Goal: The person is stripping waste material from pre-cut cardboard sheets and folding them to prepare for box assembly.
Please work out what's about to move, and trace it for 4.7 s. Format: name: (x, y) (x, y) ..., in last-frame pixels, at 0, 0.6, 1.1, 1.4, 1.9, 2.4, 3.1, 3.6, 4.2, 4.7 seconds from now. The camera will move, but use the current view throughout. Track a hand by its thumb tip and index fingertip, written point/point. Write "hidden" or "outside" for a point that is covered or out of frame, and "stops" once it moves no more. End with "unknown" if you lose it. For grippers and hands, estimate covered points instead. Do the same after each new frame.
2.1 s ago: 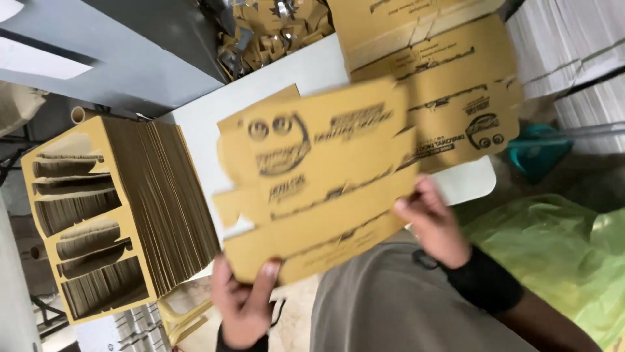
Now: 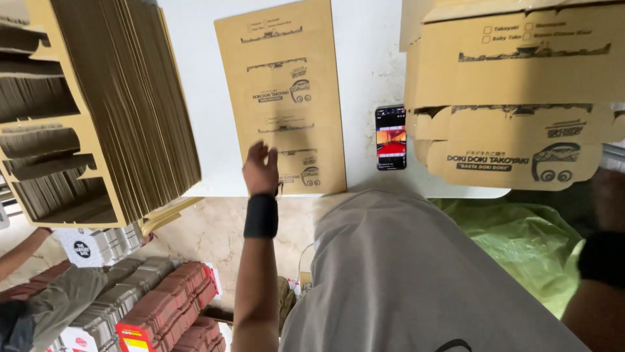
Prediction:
rectangular pre-cut printed cardboard sheet: (283, 98) (283, 98) (283, 98) (194, 141) (184, 157) (158, 167) (187, 165) (188, 175) (175, 183) (167, 190)
left hand: (277, 149)/(265, 142) (276, 235)/(276, 231) (240, 197)/(236, 188) (262, 190)/(257, 180) (255, 200)/(249, 195) (245, 210)/(238, 184) (247, 202)/(242, 189) (245, 208)/(239, 197) (241, 201)/(241, 187) (243, 210)/(240, 187)

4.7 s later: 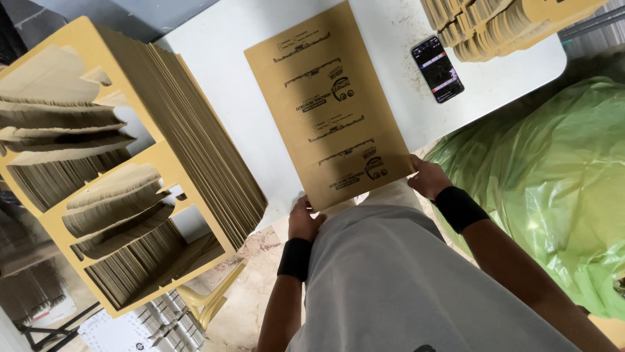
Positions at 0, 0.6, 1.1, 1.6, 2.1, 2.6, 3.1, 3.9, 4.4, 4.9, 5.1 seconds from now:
rectangular pre-cut printed cardboard sheet: (329, 110) (328, 109) (326, 99) (325, 101) (321, 97) (324, 102) (317, 92) (323, 97) (319, 93) (319, 100) (318, 95)
left hand: (323, 216)/(309, 197) (317, 195)/(308, 195) (324, 179)/(318, 179) (316, 181)/(314, 188) (321, 179)/(320, 188) (321, 175)/(314, 185) (317, 168)/(306, 177) (297, 145)/(294, 156) stops
right hand: (406, 179)/(409, 158) (408, 172)/(408, 155) (387, 158)/(385, 145) (325, 179)/(337, 183) (323, 179)/(337, 184) (325, 181)/(342, 185) (324, 174)/(333, 179) (310, 151)/(319, 157) (307, 148)/(314, 149) (312, 155)/(316, 156) (307, 146)/(313, 147)

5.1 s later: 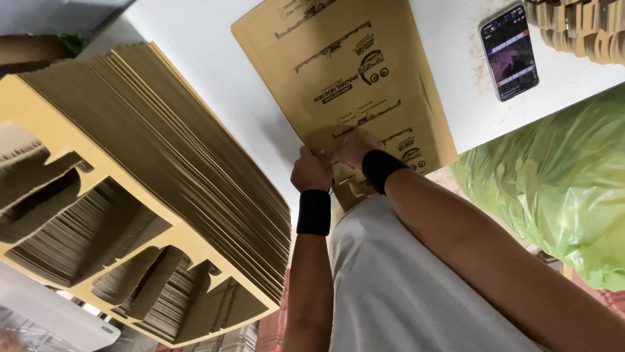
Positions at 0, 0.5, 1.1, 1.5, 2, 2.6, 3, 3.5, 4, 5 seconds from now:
rectangular pre-cut printed cardboard sheet: (349, 96) (349, 93) (351, 95) (349, 95) (349, 93) (352, 93) (370, 98) (349, 94) stops
left hand: (321, 151)/(315, 157) (320, 151)/(315, 159) (315, 148)/(309, 154) (322, 148)/(311, 156) (325, 145)/(318, 155) (317, 120)/(325, 139) (351, 167)/(348, 168) (319, 136)/(305, 138) (332, 170)/(322, 169) (335, 169)/(327, 172)
right hand: (336, 158)/(344, 165) (339, 160)/(344, 165) (324, 150)/(343, 165) (327, 148)/(342, 164) (328, 137)/(343, 162) (328, 131)/(342, 161) (340, 141)/(346, 163) (341, 156)/(345, 156) (337, 176)/(357, 185) (346, 176)/(360, 183)

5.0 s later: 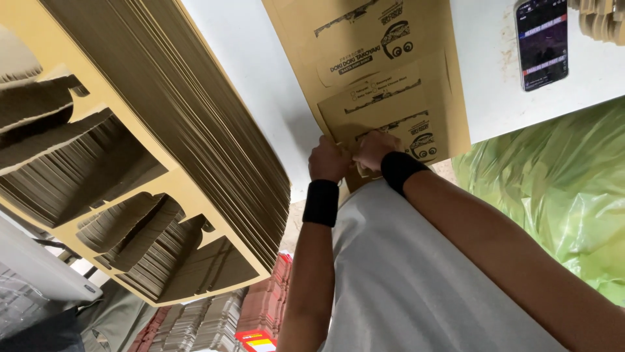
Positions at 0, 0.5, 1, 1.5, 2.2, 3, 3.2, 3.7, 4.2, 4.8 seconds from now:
rectangular pre-cut printed cardboard sheet: (371, 70) (369, 70) (361, 70) (369, 80) (372, 75) (372, 92) (369, 90) (367, 91) (368, 91) (362, 92)
left hand: (343, 145)/(334, 148) (347, 148)/(338, 148) (342, 146)/(332, 144) (360, 138)/(348, 133) (370, 177)/(343, 167) (395, 165)/(351, 137) (449, 109)/(387, 79) (458, 137)/(403, 94) (452, 140)/(403, 97) (436, 155)/(412, 101)
right hand: (353, 155)/(366, 165) (371, 155)/(376, 164) (363, 153)/(368, 166) (352, 161)/(357, 158) (350, 158)/(364, 164) (442, 126)/(446, 134) (441, 128)/(450, 132) (462, 127)/(465, 122) (454, 138)/(458, 131) (432, 140)/(436, 138)

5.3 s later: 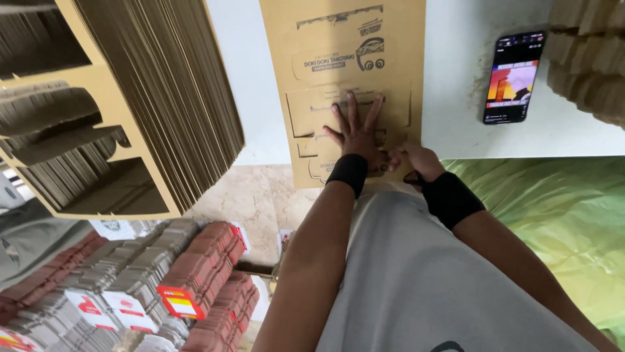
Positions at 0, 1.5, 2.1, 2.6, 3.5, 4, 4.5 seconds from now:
left hand: (390, 159)/(379, 96) (395, 136)/(375, 83) (388, 136)/(374, 84) (389, 134)/(376, 84) (408, 105)/(353, 50) (397, 107)/(354, 52) (392, 101)/(356, 51)
right hand: (387, 145)/(390, 152) (402, 123)/(409, 137) (410, 118)/(398, 143) (410, 121)/(411, 136) (397, 73)/(411, 90) (405, 74)/(410, 91) (405, 76)/(418, 84)

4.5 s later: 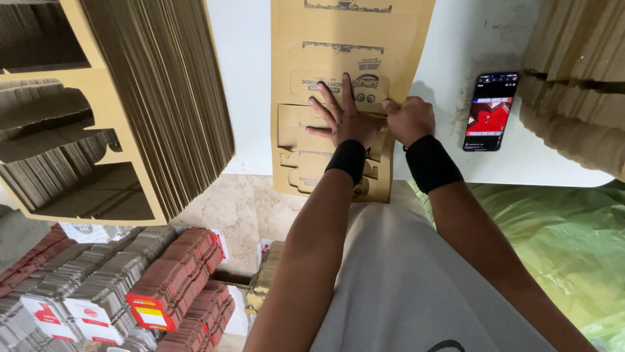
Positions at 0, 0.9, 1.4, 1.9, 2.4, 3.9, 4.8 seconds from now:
rectangular pre-cut printed cardboard sheet: (342, 94) (341, 94) (344, 90) (348, 90) (352, 86) (333, 85) (329, 79)
left hand: (375, 123)/(344, 74) (383, 116)/(340, 72) (377, 120)/(321, 74) (353, 121)/(304, 79) (360, 117)/(304, 79) (340, 198)/(336, 195) (342, 127)/(342, 116)
right hand: (388, 101)/(400, 109) (378, 101)/(392, 111) (387, 90)/(386, 107) (378, 92)/(395, 90) (404, 97)/(409, 99) (382, 194)/(385, 187) (384, 224)/(379, 235)

